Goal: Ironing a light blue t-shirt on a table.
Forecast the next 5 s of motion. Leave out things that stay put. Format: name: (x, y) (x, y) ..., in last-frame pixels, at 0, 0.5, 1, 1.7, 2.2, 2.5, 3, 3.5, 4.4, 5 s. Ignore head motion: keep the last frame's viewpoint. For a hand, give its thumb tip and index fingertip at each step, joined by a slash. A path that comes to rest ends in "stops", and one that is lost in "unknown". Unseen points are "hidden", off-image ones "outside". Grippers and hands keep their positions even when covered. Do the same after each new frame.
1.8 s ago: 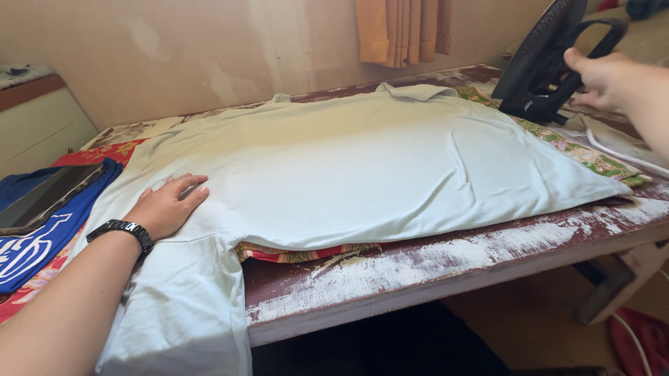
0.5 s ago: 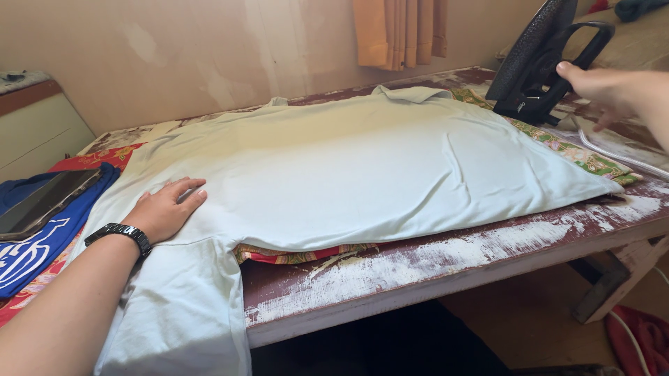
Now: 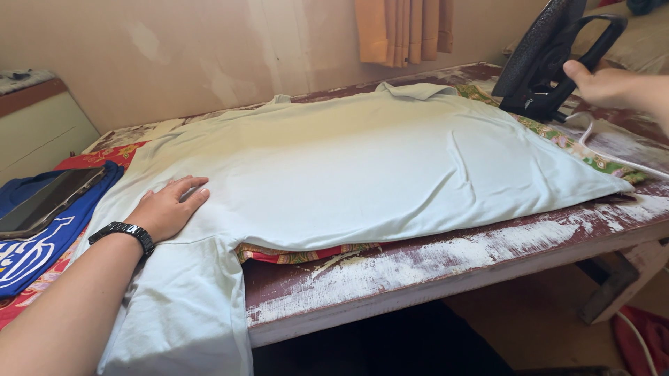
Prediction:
black clothes iron: (547, 64) (555, 62) (549, 64) (548, 64) (559, 57) stops
light blue t-shirt: (325, 172) (325, 172) (325, 172) (325, 172) (325, 172) (325, 172) (325, 172) (334, 166) (328, 159) (340, 134)
left hand: (206, 194)/(205, 182) (205, 194)/(204, 181) (207, 193)/(205, 181) (206, 193)/(205, 182) (208, 194)/(205, 182) (198, 233)/(200, 216) (135, 357)/(153, 284) (56, 324)/(79, 303) unknown
right hand: (569, 66)/(594, 73) (582, 63)/(601, 96) (573, 68)/(589, 61) (570, 69)/(578, 73) (561, 90)/(587, 76) (515, 176)/(529, 176) (545, 208)/(540, 201) (538, 160)/(536, 161) (516, 131)/(511, 142) (482, 96)/(458, 99)

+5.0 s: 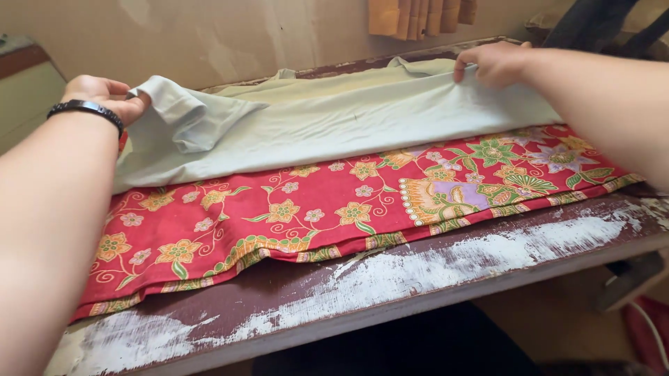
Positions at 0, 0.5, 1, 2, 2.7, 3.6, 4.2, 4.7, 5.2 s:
black clothes iron: (596, 25) (596, 25) (596, 25) (596, 25) (596, 25) (433, 98) (418, 123) (350, 129) (343, 131)
light blue t-shirt: (329, 120) (328, 112) (322, 114) (322, 80) (325, 129) (280, 129) stops
left hand: (123, 85)/(134, 83) (142, 77)/(154, 76) (142, 126)/(140, 135) unknown
right hand: (485, 78)/(459, 81) (484, 89)/(460, 85) (527, 99)/(523, 91) (630, 17)/(622, 13) (600, 58)/(633, 52) (395, 47)/(421, 57) (372, 89)/(405, 93) (304, 103)/(338, 96) (298, 106)/(334, 100)

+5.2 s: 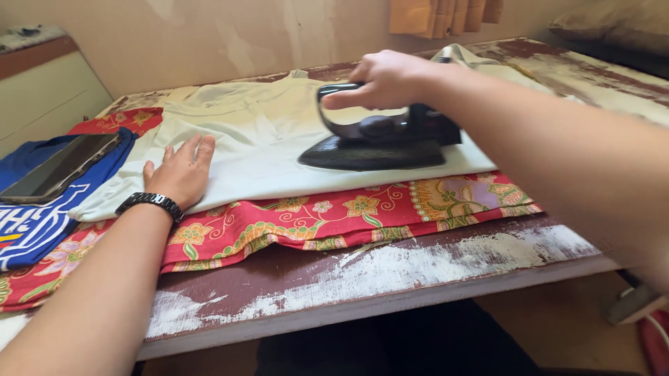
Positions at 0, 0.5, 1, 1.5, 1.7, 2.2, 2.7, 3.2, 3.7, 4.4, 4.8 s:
black clothes iron: (379, 136) (395, 130) (353, 131) (340, 133) (338, 147) (317, 149) (318, 146) (344, 136) (387, 128) (452, 118) (482, 114)
left hand: (212, 142)/(198, 137) (210, 141)/(200, 138) (209, 140)/(203, 138) (209, 140)/(204, 139) (211, 143)/(205, 140) (209, 142)/(203, 140) (211, 145)/(206, 142) (213, 147)/(208, 144) (220, 152)/(209, 144) stops
right hand: (330, 107)/(365, 101) (341, 102)/(385, 104) (297, 100)/(351, 104) (281, 103)/(319, 94) (275, 116)/(332, 118) (253, 122)/(306, 119) (253, 121)/(303, 118) (287, 109)/(328, 102) (333, 102)/(372, 97) (406, 88)/(446, 89) (437, 85)/(473, 81)

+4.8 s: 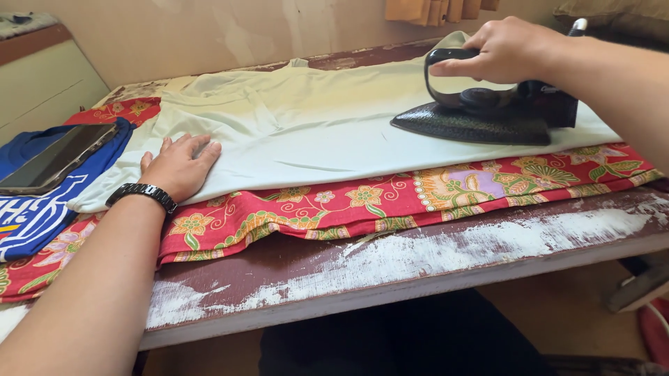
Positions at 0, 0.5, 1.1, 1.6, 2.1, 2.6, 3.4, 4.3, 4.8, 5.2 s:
black clothes iron: (482, 108) (500, 107) (520, 101) (540, 98) (560, 100) (541, 108) (430, 110) (294, 137) (267, 146) (259, 153)
left hand: (217, 149)/(206, 138) (217, 149)/(206, 138) (216, 148)/(205, 138) (214, 147)/(204, 137) (215, 147)/(204, 137) (215, 146)/(205, 137) (187, 141)/(178, 137) (129, 149)/(111, 146) (109, 168)/(74, 170) (117, 164)/(80, 171)
right hand: (437, 78)/(473, 74) (461, 78)/(488, 67) (483, 70)/(513, 65) (510, 66)/(537, 61) (529, 63)/(572, 68) (510, 72)/(544, 74) (383, 79)/(419, 78) (225, 113)/(281, 105) (192, 126)/(254, 112) (181, 134)/(241, 119)

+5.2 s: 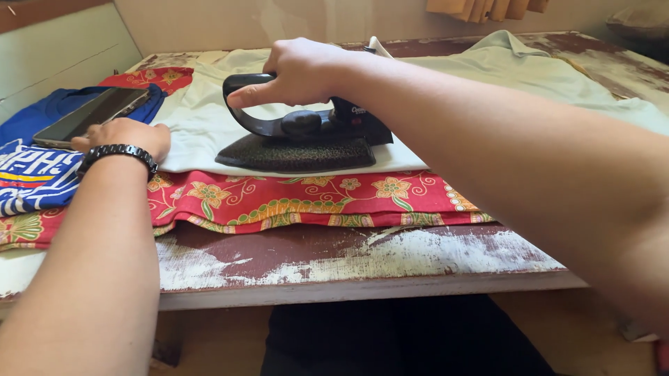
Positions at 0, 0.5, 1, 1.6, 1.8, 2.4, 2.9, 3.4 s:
black clothes iron: (303, 134) (289, 131) (269, 133) (260, 131) (262, 131) (344, 116) (399, 114) (468, 112)
left hand: (158, 131)/(124, 134) (147, 136)/(112, 135) (132, 112)/(101, 108) (128, 102)/(109, 94) (128, 104)/(111, 96) (134, 89)/(132, 93) (272, 138)/(264, 114) (277, 146)/(268, 117)
right hand: (233, 106)/(287, 97) (216, 104)/(272, 92) (195, 106)/(251, 92) (193, 103)/(238, 88) (195, 101)/(238, 85) (288, 90)/(323, 78) (348, 87)/(378, 77) (422, 81)/(453, 67)

